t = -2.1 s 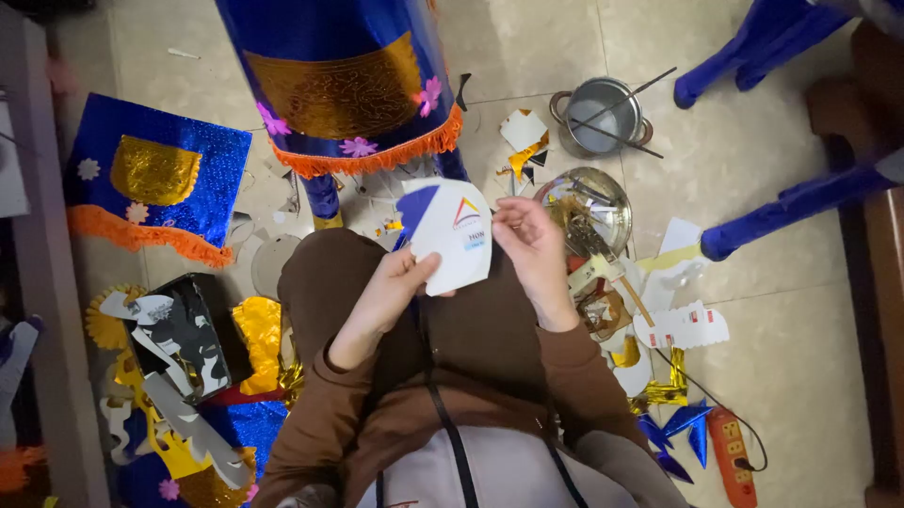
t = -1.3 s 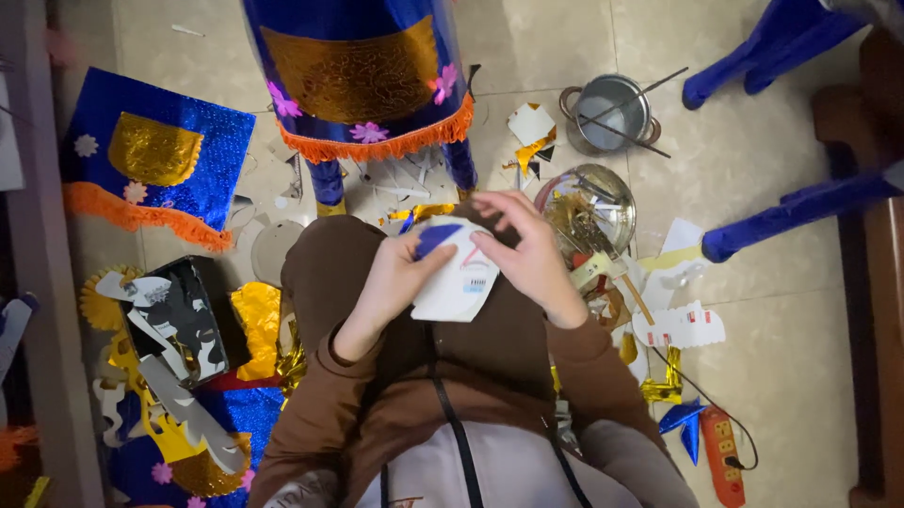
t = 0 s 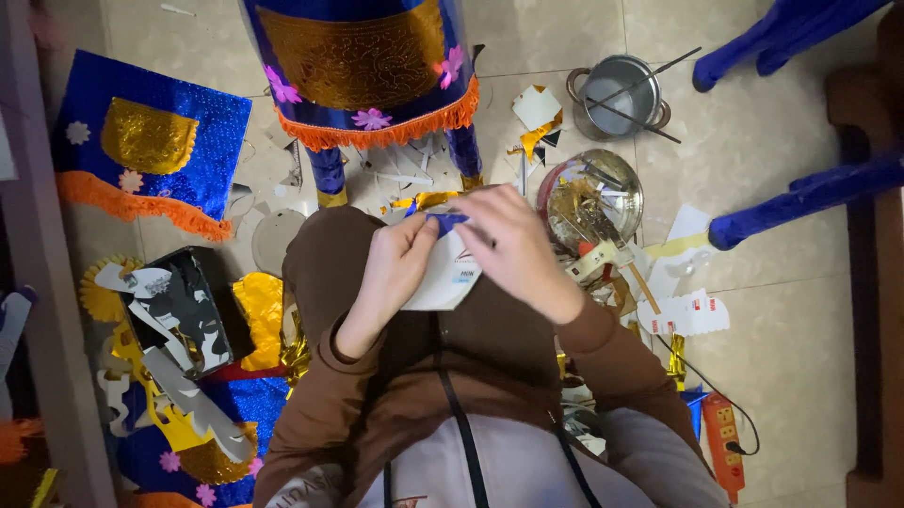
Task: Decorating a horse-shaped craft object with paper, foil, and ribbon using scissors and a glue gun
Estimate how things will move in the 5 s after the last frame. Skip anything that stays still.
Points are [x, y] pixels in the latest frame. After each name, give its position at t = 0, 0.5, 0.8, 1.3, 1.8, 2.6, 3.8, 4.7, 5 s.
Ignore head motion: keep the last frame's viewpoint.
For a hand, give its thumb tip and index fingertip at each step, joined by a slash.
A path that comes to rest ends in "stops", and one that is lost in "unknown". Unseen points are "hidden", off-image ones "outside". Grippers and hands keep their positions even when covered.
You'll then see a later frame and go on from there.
scalloped white card with gold foil face: [446, 265] [450, 270] [450, 261] [446, 264] [443, 253] [439, 244] [433, 226] [427, 216] [423, 213]
left hand: [428, 225]/[438, 243] [447, 237]/[452, 241] [439, 233]/[447, 233] [453, 238]/[446, 255] [436, 237]/[446, 253] [441, 236]/[445, 233] [433, 234]/[436, 238] [426, 233]/[432, 234] [421, 232]/[429, 229]

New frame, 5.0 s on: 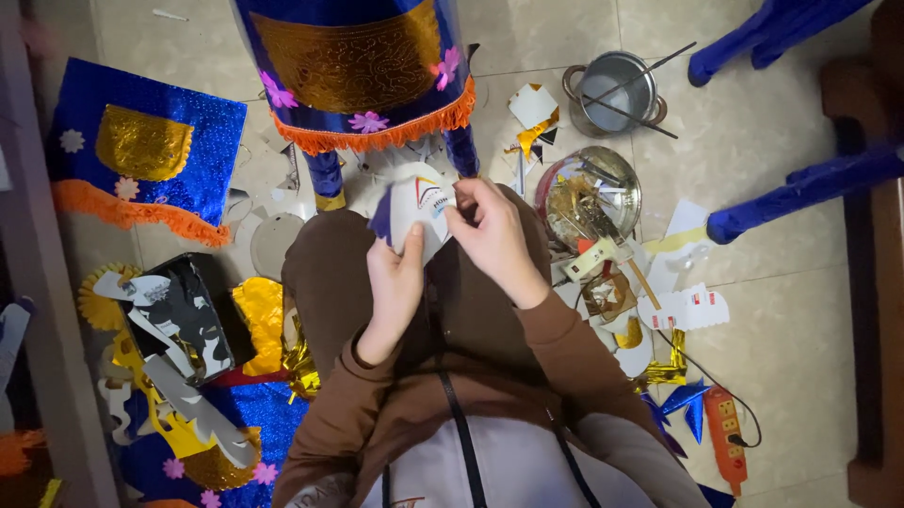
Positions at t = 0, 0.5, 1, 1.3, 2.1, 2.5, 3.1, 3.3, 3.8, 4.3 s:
scalloped white card with gold foil face: [415, 212] [408, 215] [423, 220] [393, 210] [410, 224] [393, 214] [393, 217] [404, 229] [381, 208] [397, 195]
left hand: [414, 231]/[422, 228] [413, 229]/[420, 225] [431, 230]/[430, 207] [408, 223]/[413, 213] [423, 237]/[412, 221] [424, 211]/[392, 207] [437, 200]/[393, 211] [442, 211]/[419, 210] [406, 218]/[398, 216] [410, 210]/[389, 199]
right hand: [445, 212]/[452, 196] [445, 215]/[448, 208] [437, 210]/[450, 209] [435, 218]/[439, 205] [442, 209]/[448, 209] [438, 216]/[444, 214] [438, 217]/[442, 210] [439, 214]/[445, 208] [436, 216]/[443, 202] [454, 212]/[458, 203]

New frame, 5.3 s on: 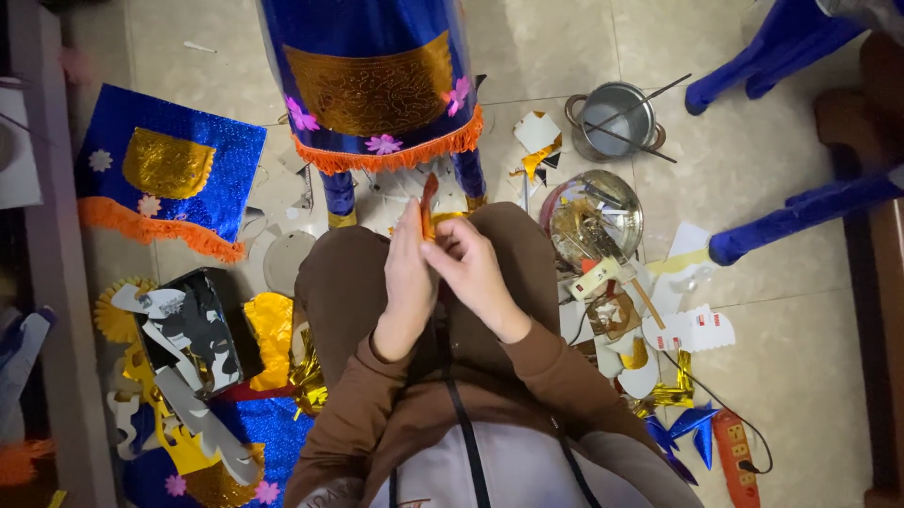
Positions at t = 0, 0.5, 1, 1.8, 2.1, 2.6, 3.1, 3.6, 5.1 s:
scalloped white card with gold foil face: [428, 206] [464, 217] [461, 233] [477, 231] [473, 225] [489, 205] [536, 188] [513, 180] [481, 212]
red-handled scissors: [524, 195] [524, 195] [524, 195] [524, 195] [524, 195] [524, 195] [524, 195] [524, 195] [508, 230]
left hand: [428, 241]/[416, 200] [387, 247]/[407, 224] [415, 247]/[406, 221] [440, 257]/[421, 210] [437, 252]/[414, 204] [437, 226]/[422, 186] [516, 225]/[536, 188] [503, 190]/[504, 183] [486, 216]/[482, 213]
right hand: [422, 246]/[429, 239] [498, 242]/[488, 219] [497, 226]/[489, 211] [507, 216]/[505, 211] [510, 227]/[507, 210] [534, 222]/[546, 181] [559, 213]/[574, 181] [591, 223]/[585, 215] [512, 235]/[522, 224]

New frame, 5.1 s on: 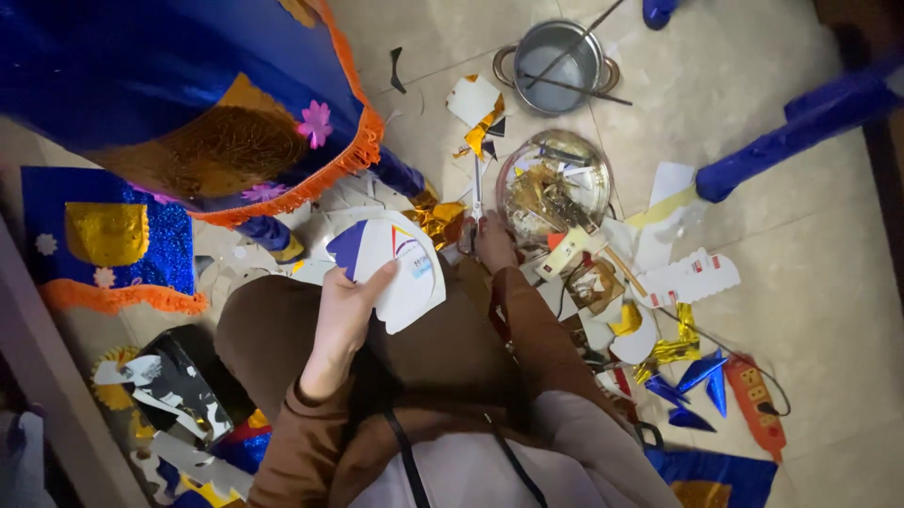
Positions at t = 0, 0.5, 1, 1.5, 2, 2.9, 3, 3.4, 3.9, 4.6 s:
scalloped white card with gold foil face: [390, 264] [386, 261] [410, 264] [409, 271] [399, 273] [379, 219] [385, 223] [388, 225] [397, 237] [424, 251]
red-handled scissors: [476, 214] [483, 202] [479, 283] [472, 270] [472, 275] [468, 261] [470, 258] [469, 254] [468, 184] [466, 189]
left hand: [397, 266]/[392, 264] [391, 262]/[390, 265] [411, 262]/[404, 266] [413, 269]/[409, 276] [401, 268]/[400, 273] [372, 234]/[375, 216] [377, 235]/[381, 218] [382, 234]/[387, 219] [371, 238]/[379, 222] [376, 271]/[376, 258]
right hand: [478, 224]/[488, 205] [464, 228]/[475, 213] [466, 301]/[473, 276] [457, 302]/[462, 264] [457, 306]/[462, 284] [449, 290]/[449, 264] [446, 284]/[449, 261] [451, 275]/[456, 265] [458, 215]/[464, 195] [466, 258]/[467, 252]

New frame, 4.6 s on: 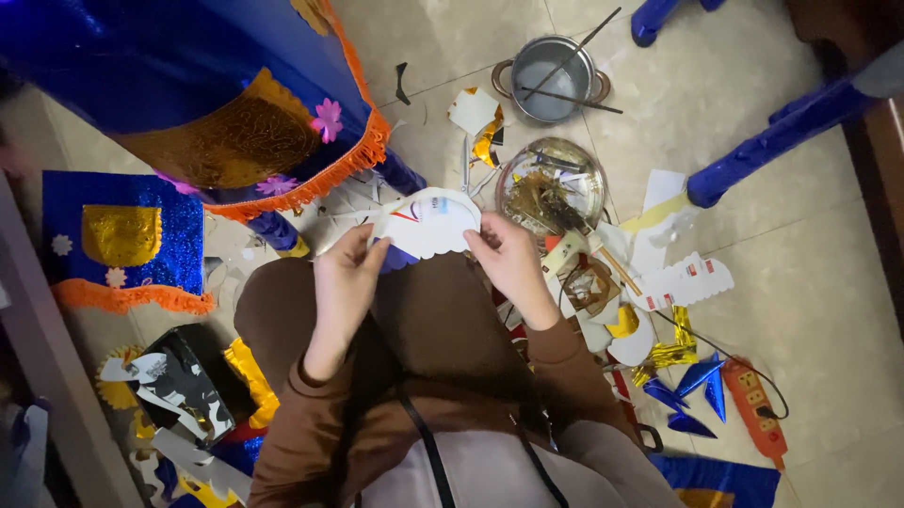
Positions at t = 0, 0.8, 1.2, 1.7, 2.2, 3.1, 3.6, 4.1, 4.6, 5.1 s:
scalloped white card with gold foil face: [428, 226] [418, 219] [416, 219] [379, 227] [329, 235] [299, 241] [289, 251] [282, 260] [305, 249] [314, 233]
foil-covered hot glue gun: [571, 243] [571, 243] [571, 243] [566, 236] [556, 227] [429, 325] [364, 370] [351, 364] [396, 303] [317, 386]
left hand: [383, 244]/[383, 232] [380, 260]/[373, 220] [388, 260]/[372, 220] [357, 248]/[349, 233] [306, 269]/[305, 249] [267, 287]/[263, 262] [259, 295]/[256, 274] [253, 302]/[251, 282] [278, 288]/[271, 271] [284, 284]/[282, 262]
right hand: [468, 234]/[468, 227] [465, 231]/[466, 213] [464, 233]/[458, 209] [564, 238]/[567, 239] [546, 235]/[559, 230] [461, 340]/[469, 291] [426, 360]/[425, 320] [427, 342]/[430, 307] [453, 303]/[464, 294] [405, 340]/[423, 324]

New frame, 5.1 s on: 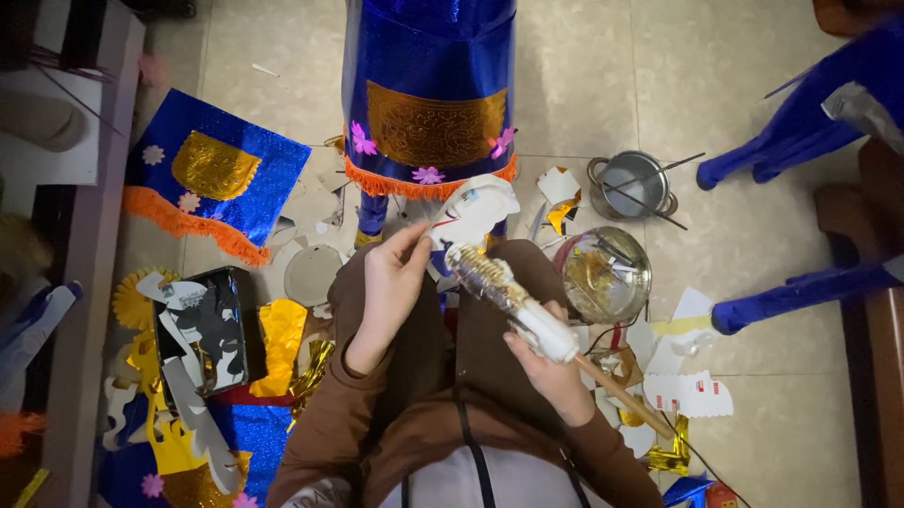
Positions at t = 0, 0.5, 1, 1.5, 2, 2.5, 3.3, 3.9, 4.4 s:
scalloped white card with gold foil face: [470, 216] [482, 218] [492, 214] [488, 202] [493, 181] [463, 175] [432, 122] outside outside
foil-covered hot glue gun: [514, 303] [544, 288] [588, 278] [619, 305] [604, 345] [604, 345] hidden hidden hidden
left hand: [427, 245]/[431, 228] [432, 251]/[439, 233] [447, 243]/[457, 223] [444, 220]/[447, 206] [448, 216]/[448, 200] [425, 216]/[424, 194] [338, 145]/[338, 139] outside outside
right hand: [495, 334]/[515, 327] [509, 325]/[529, 318] [535, 324]/[543, 321] [593, 288]/[607, 310] [592, 265]/[598, 266] [449, 242]/[452, 245] [520, 138]/[527, 125] outside outside

